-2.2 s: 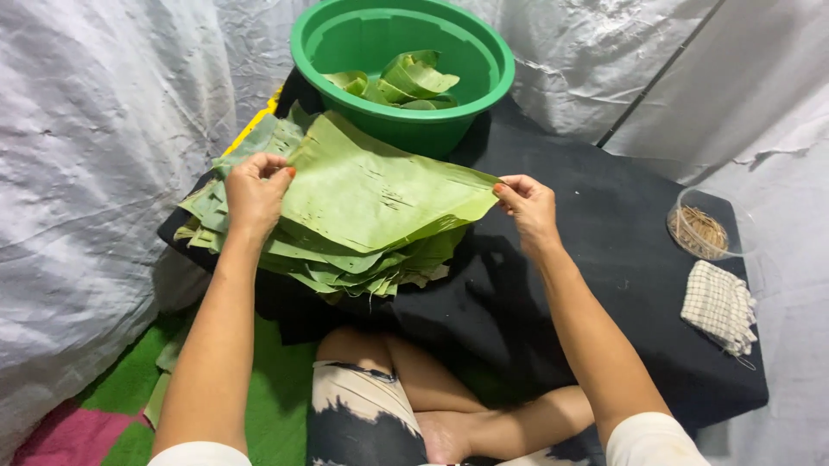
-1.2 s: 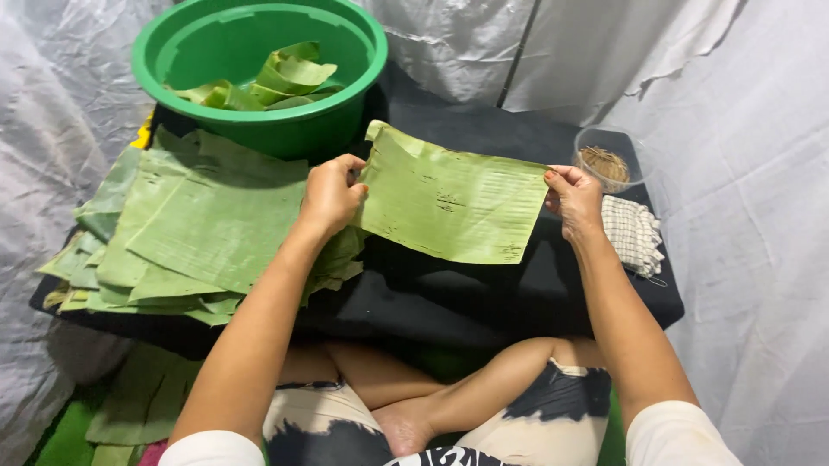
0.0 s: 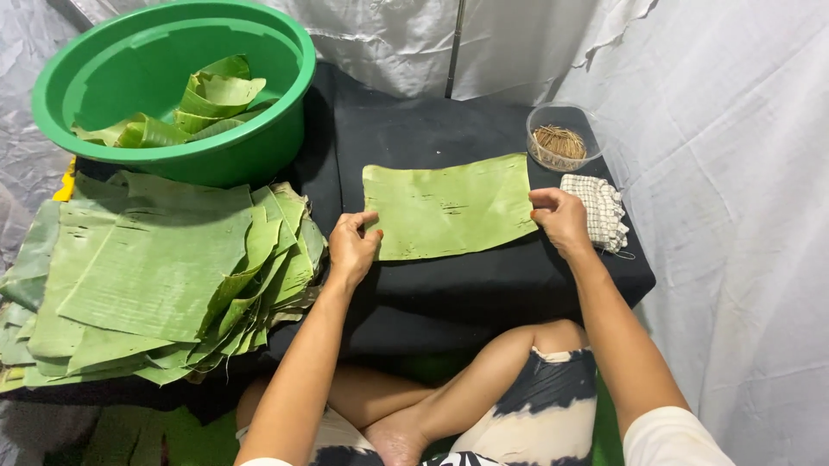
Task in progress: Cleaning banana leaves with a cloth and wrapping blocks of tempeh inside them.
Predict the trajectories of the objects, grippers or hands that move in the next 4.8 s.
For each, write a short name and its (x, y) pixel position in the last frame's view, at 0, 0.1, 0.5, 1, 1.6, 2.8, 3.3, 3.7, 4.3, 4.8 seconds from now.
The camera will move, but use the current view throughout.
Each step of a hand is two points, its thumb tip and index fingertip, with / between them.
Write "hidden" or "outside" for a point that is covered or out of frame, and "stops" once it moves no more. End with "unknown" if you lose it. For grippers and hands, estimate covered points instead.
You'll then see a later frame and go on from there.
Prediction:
white checked cloth: (597, 210) (597, 210) (597, 210) (597, 210) (597, 210) (581, 210) (472, 190) (446, 191) (424, 181) (433, 194)
right hand: (531, 216)/(528, 193) (530, 216)/(526, 197) (531, 217)/(522, 203) (539, 201)/(531, 188) (557, 160)/(555, 157) (556, 204)/(581, 192) (470, 196)/(469, 174) (444, 213)/(434, 197) (423, 197)/(407, 186) (425, 208)/(412, 198)

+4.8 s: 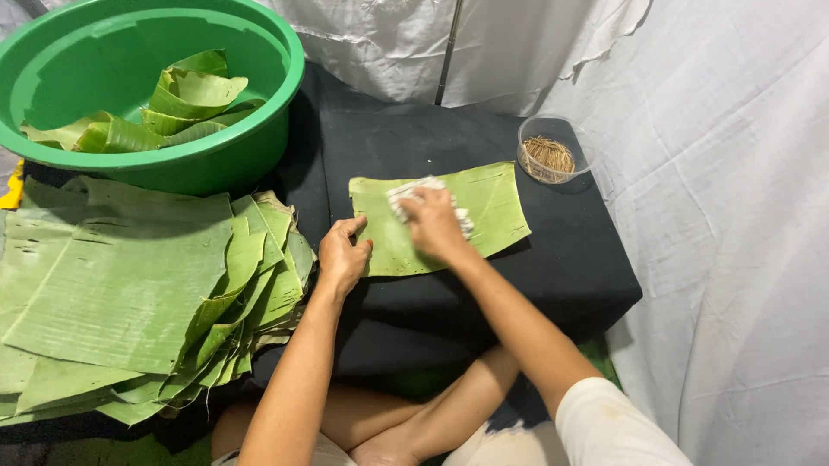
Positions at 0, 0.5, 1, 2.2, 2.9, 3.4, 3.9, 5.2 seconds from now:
white checked cloth: (425, 203) (488, 215) (492, 219) (479, 205) (382, 201) (489, 218) (405, 228) (385, 204)
left hand: (371, 246)/(366, 221) (369, 244)/(363, 218) (367, 242)/(360, 217) (484, 239)/(479, 206) (374, 228)/(384, 208) (472, 244)/(485, 226) (399, 256)/(409, 234) (377, 228)/(389, 213)
right hand: (413, 215)/(400, 205) (467, 225)/(453, 210) (478, 226)/(467, 211) (514, 218)/(516, 193) stops

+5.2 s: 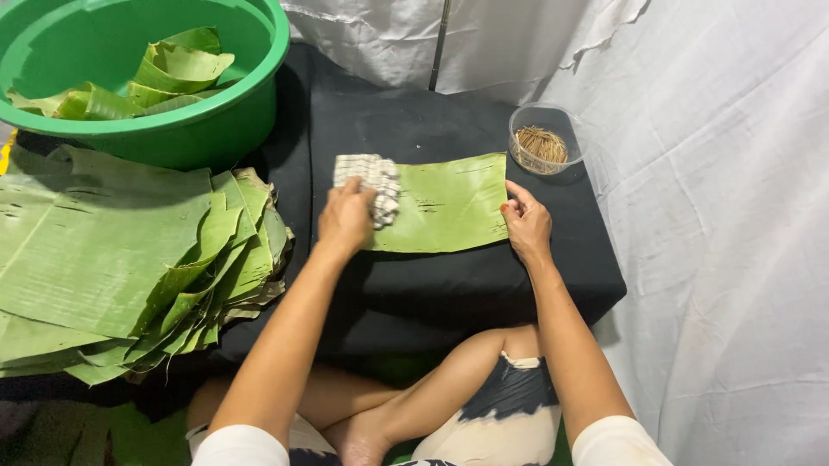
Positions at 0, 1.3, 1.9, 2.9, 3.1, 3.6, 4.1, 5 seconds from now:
rectangular banana leaf piece: (424, 205) (424, 205) (424, 205) (424, 205) (424, 205) (424, 205) (424, 205) (420, 156)
white checked cloth: (368, 186) (450, 199) (415, 185) (435, 204) (453, 207) (447, 200) (533, 195) (529, 210)
left hand: (365, 212)/(377, 199) (441, 223)/(451, 209) (412, 208)/(421, 196) (432, 226)/(439, 210) (452, 230)/(453, 192) (336, 218)/(320, 184) (335, 217)/(316, 188) (336, 174)/(335, 166)
right hand: (503, 210)/(506, 184) (502, 210)/(505, 185) (500, 210)/(502, 186) (500, 210)/(503, 185) (500, 207)/(502, 182) (425, 221)/(435, 195) (524, 219)/(525, 198) (515, 155)/(524, 146)

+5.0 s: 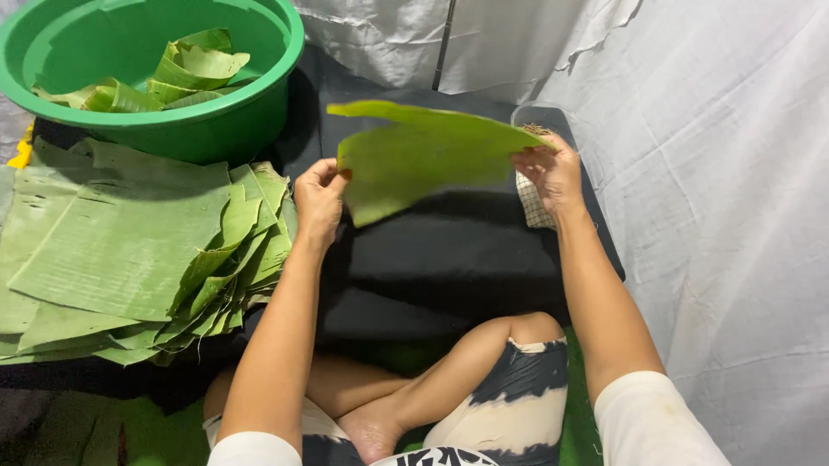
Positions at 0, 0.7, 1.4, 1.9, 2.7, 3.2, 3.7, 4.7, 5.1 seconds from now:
rectangular banana leaf piece: (434, 153) (439, 210) stops
white checked cloth: (534, 202) (534, 202) (484, 165) (379, 185) (412, 213) (430, 199) (470, 178) (417, 217) (515, 202)
left hand: (354, 171)/(354, 163) (354, 214)/(354, 189) (360, 210)/(364, 190) (359, 214)/(366, 200) (358, 213)/(361, 192) stops
right hand: (523, 151)/(531, 143) (505, 214)/(493, 202) (502, 187)/(487, 168) (400, 208)/(382, 195) (440, 240)/(417, 225) (443, 225)/(426, 208) (471, 198)/(460, 183) (438, 238)/(416, 225) (526, 222)/(508, 205)

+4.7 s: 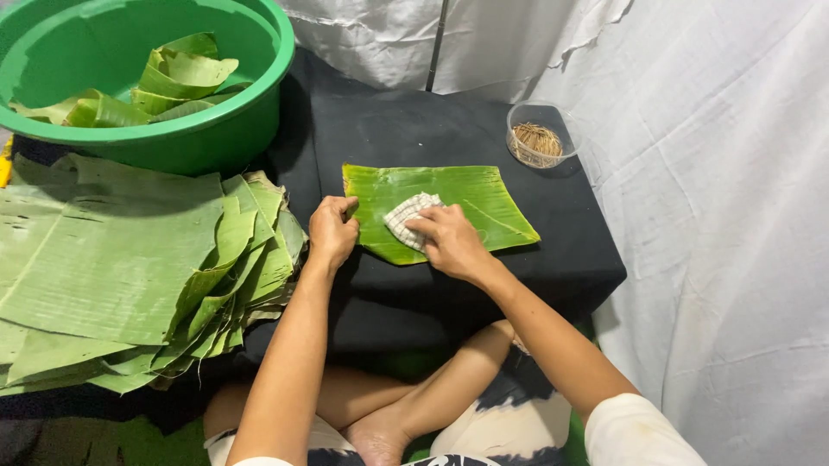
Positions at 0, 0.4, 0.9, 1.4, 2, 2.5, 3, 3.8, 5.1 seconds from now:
white checked cloth: (413, 219) (510, 201) (506, 202) (513, 201) (453, 198) (453, 198) (453, 198) (360, 190) (458, 201)
left hand: (354, 220)/(356, 199) (354, 218)/(354, 198) (353, 217)/(354, 195) (353, 216)/(354, 194) (350, 216)/(353, 194) (347, 217)/(353, 191) (364, 217)/(361, 189) (386, 216)/(381, 192) (460, 227)/(472, 211)
right hand: (435, 239)/(412, 226) (522, 220)/(503, 204) (515, 193)/(526, 179) (536, 197)/(523, 183) (503, 188)/(500, 175) (506, 201)/(502, 192) (513, 201)/(504, 194) stops

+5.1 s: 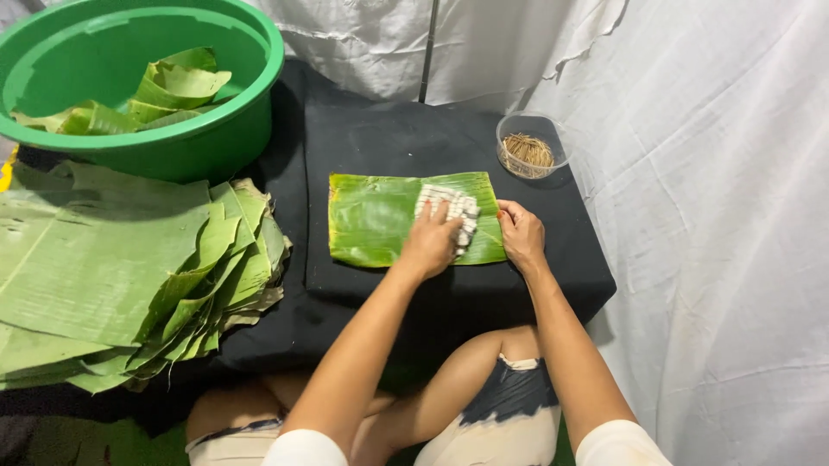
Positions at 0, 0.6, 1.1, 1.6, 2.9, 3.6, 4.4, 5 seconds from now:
rectangular banana leaf piece: (414, 217) (414, 217) (414, 217) (414, 217) (414, 217) (414, 217) (407, 218) (417, 182)
white checked cloth: (447, 214) (355, 198) (406, 215) (419, 218) (393, 219) (415, 228) (521, 214) (521, 214)
left hand: (446, 240)/(459, 223) (372, 222)/(375, 201) (404, 244)/(416, 224) (417, 255)/(429, 225) (400, 242)/(409, 224) (346, 234)/(342, 206) (336, 233)/(319, 190) (327, 192)/(295, 167)
right hand: (500, 214)/(490, 205) (501, 215)/(491, 205) (501, 216)/(491, 206) (498, 215)/(489, 206) (497, 214)/(489, 205) (434, 221)/(438, 206) (487, 214)/(486, 199) (505, 169)/(509, 159)

